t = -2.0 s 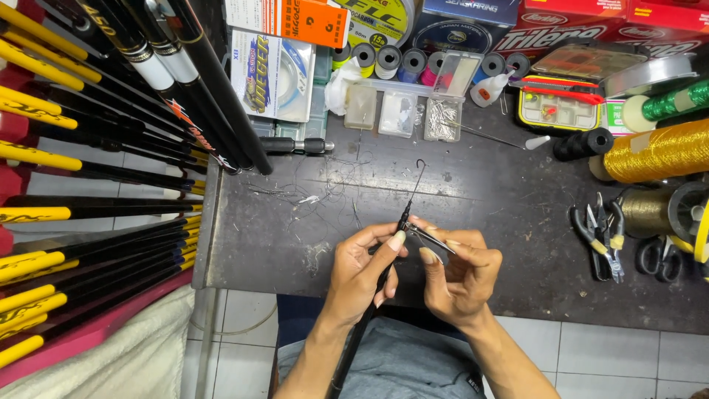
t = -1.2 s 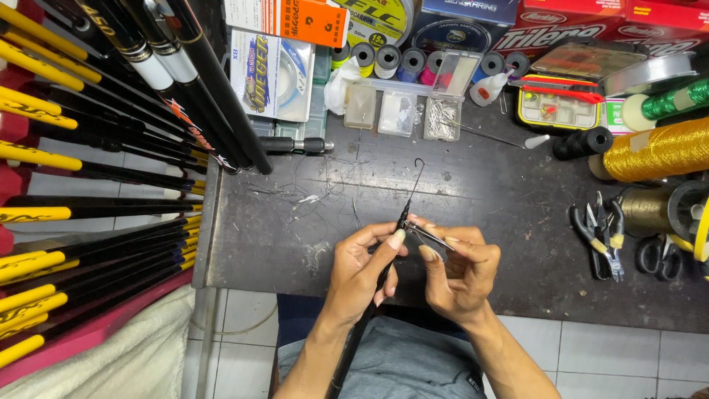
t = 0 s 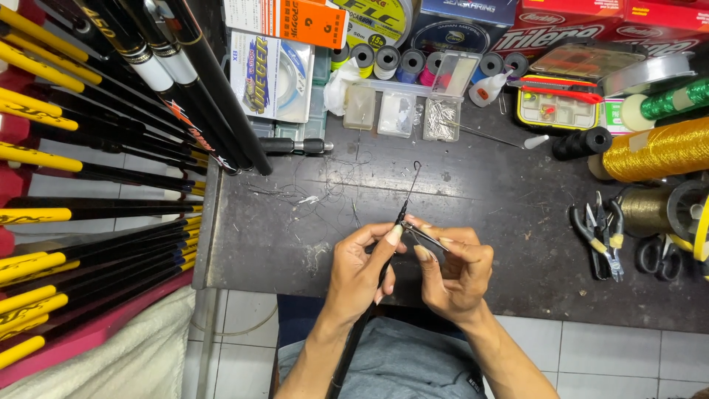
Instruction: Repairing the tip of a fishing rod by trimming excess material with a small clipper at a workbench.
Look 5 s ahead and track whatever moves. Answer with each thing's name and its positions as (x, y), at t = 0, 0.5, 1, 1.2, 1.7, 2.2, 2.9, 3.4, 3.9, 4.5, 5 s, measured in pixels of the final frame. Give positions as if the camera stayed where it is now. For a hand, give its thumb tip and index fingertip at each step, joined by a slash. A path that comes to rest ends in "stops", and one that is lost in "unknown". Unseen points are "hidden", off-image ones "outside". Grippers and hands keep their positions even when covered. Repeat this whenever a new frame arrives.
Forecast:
black telescopic fishing rod: (369, 304) (368, 305) (366, 308) (367, 310) (369, 309) (370, 312) (372, 314) (364, 311) (353, 303) stops
metal nail clipper: (425, 236) (431, 237) (441, 240) (447, 241) (445, 243) (439, 230) (444, 219) (453, 203) (443, 176) (434, 174) (428, 171)
left hand: (395, 234)/(404, 227) (394, 233)/(403, 228) (395, 235)/(404, 229) (395, 234)/(407, 230) (383, 232)/(404, 232) (381, 232)/(404, 232) (382, 229)/(404, 241) (383, 225)/(405, 231) (368, 220)/(393, 221) stops
right hand: (418, 249)/(442, 244) (420, 252)/(449, 243) (433, 251)/(463, 238) (443, 250)/(471, 235) (449, 249)/(469, 226) (440, 224)/(425, 214) (415, 211)/(410, 214) (432, 197)/(432, 192) (430, 179)/(439, 183) (433, 178)/(446, 146) (426, 185)/(440, 164)

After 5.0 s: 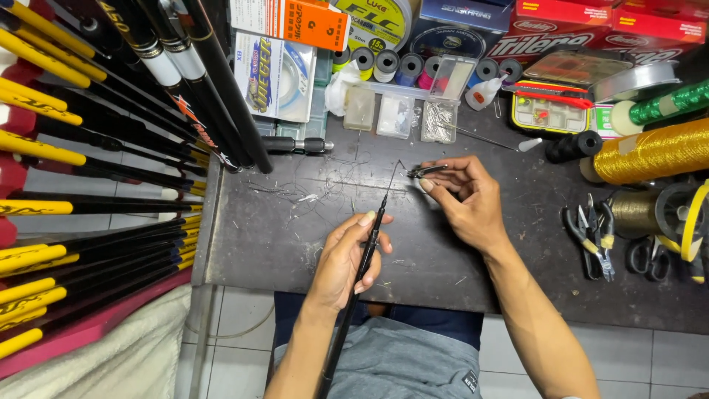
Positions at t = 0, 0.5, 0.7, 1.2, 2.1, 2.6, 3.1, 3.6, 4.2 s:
metal nail clipper: (427, 171) (421, 175) (421, 176) (423, 172) (426, 170) (426, 164) (423, 167) (423, 169) (436, 135)
right hand: (424, 184)/(438, 164) (417, 189)/(429, 168) (416, 189)/(429, 168) (425, 184)/(438, 164) (423, 183)/(437, 162) (425, 175)/(438, 156) (418, 181)/(433, 161) (417, 180)/(430, 165) (434, 142)/(448, 130)

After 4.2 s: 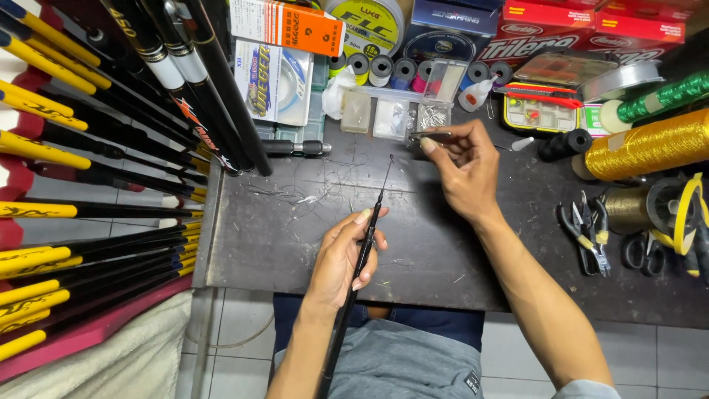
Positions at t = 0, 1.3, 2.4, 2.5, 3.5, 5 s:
black telescopic fishing rod: (351, 294) (348, 291) (370, 298) stops
metal nail clipper: (430, 136) (409, 126) (435, 224) stops
left hand: (362, 216)/(387, 213) (357, 215)/(382, 210) (387, 225)/(405, 216) stops
right hand: (429, 143)/(442, 131) (406, 131)/(417, 122) (431, 238)/(451, 225) stops

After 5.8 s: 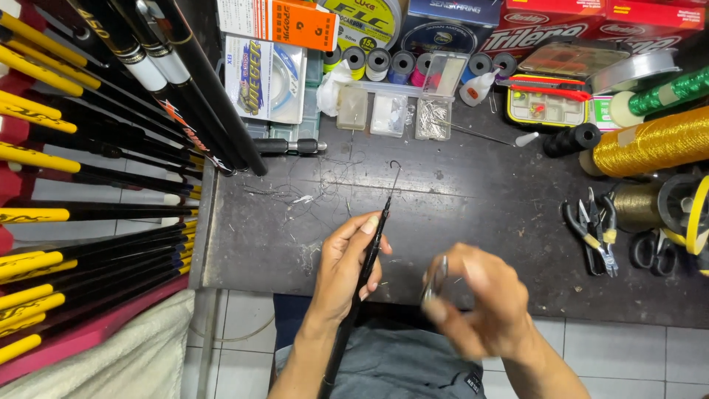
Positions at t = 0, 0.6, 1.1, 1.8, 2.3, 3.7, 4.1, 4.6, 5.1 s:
black telescopic fishing rod: (356, 299) (355, 305) (354, 310) (354, 311) (355, 311) (366, 322) (370, 325) stops
metal nail clipper: (435, 280) (383, 316) (480, 26) (468, 20) (455, 54) (439, 231) (437, 244) hidden hidden
left hand: (372, 224)/(390, 215) (370, 228)/(386, 219) (371, 230)/(390, 224) (370, 231)/(389, 224) (371, 232)/(390, 224) (382, 233)/(402, 239) (389, 239)/(408, 249) (385, 239)/(410, 252) (380, 236)/(406, 251)
right hand: (432, 301)/(450, 274) (382, 321)/(387, 289) (476, 11)/outside outside (451, 34)/outside (441, 222)/(436, 205) (441, 211)/(413, 211) (428, 220)/(410, 228) (411, 230)/(403, 238)

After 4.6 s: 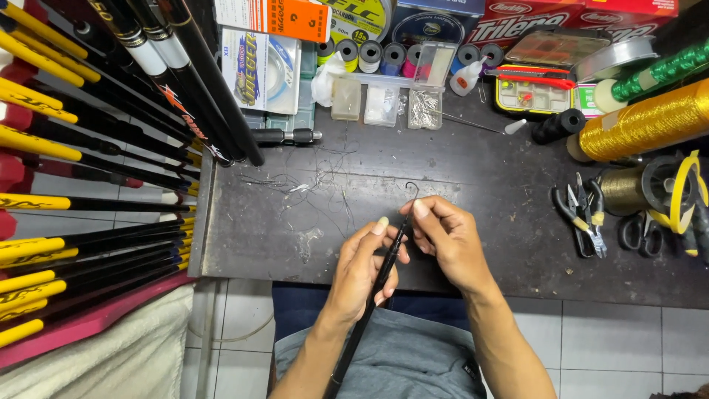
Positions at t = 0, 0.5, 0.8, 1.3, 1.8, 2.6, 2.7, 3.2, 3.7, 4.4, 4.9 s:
black telescopic fishing rod: (366, 310) (367, 310) (367, 308) (363, 298) (358, 295) (344, 287) stops
metal nail clipper: hidden hidden hidden hidden (413, 195) (408, 164) (407, 161) (414, 164) (417, 149) stops
left hand: (380, 223)/(404, 236) (375, 220)/(400, 235) (378, 220)/(401, 237) (383, 207)/(399, 229) (383, 213)/(393, 222) (359, 209)/(370, 218) stops
right hand: (421, 204)/(404, 213) (405, 214)/(397, 222) (409, 204)/(405, 216) (398, 194)/(398, 206) (410, 178)/(402, 172) (399, 167)/(402, 165) (403, 158)/(405, 159) (417, 154)/(427, 139) (416, 158)/(431, 139) (406, 165)/(422, 148) (408, 161)/(423, 145)

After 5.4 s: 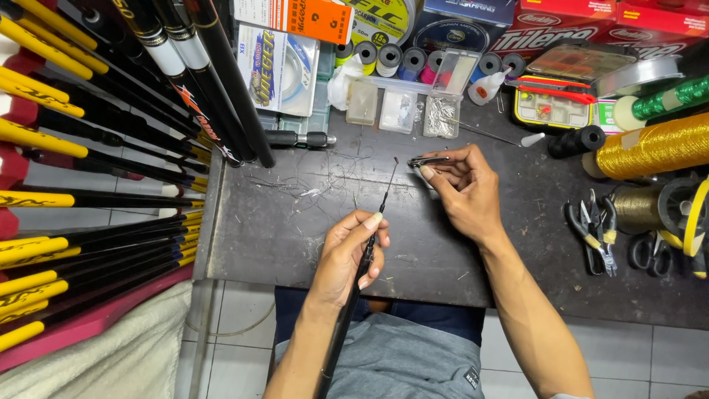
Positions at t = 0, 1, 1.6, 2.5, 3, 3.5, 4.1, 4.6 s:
black telescopic fishing rod: (353, 295) (353, 295) (355, 295) (355, 296) (356, 294) (356, 294) (369, 297) (375, 298)
metal nail clipper: (428, 161) (431, 161) (432, 159) (415, 119) (411, 121) (411, 121) (466, 203) (457, 222)
left hand: (374, 218)/(384, 225) (377, 222)/(388, 222) (374, 218)/(391, 221) (379, 219)/(390, 216) (382, 221)/(392, 216) (383, 220)/(394, 214) (399, 228)/(406, 220) (407, 228)/(417, 217)
right hand: (424, 171)/(439, 155) (429, 166)/(443, 155) (435, 162)/(450, 152) (410, 124)/(427, 119) (405, 124)/(421, 119) (405, 124)/(419, 119) (458, 214)/(488, 205) (452, 235)/(476, 229)

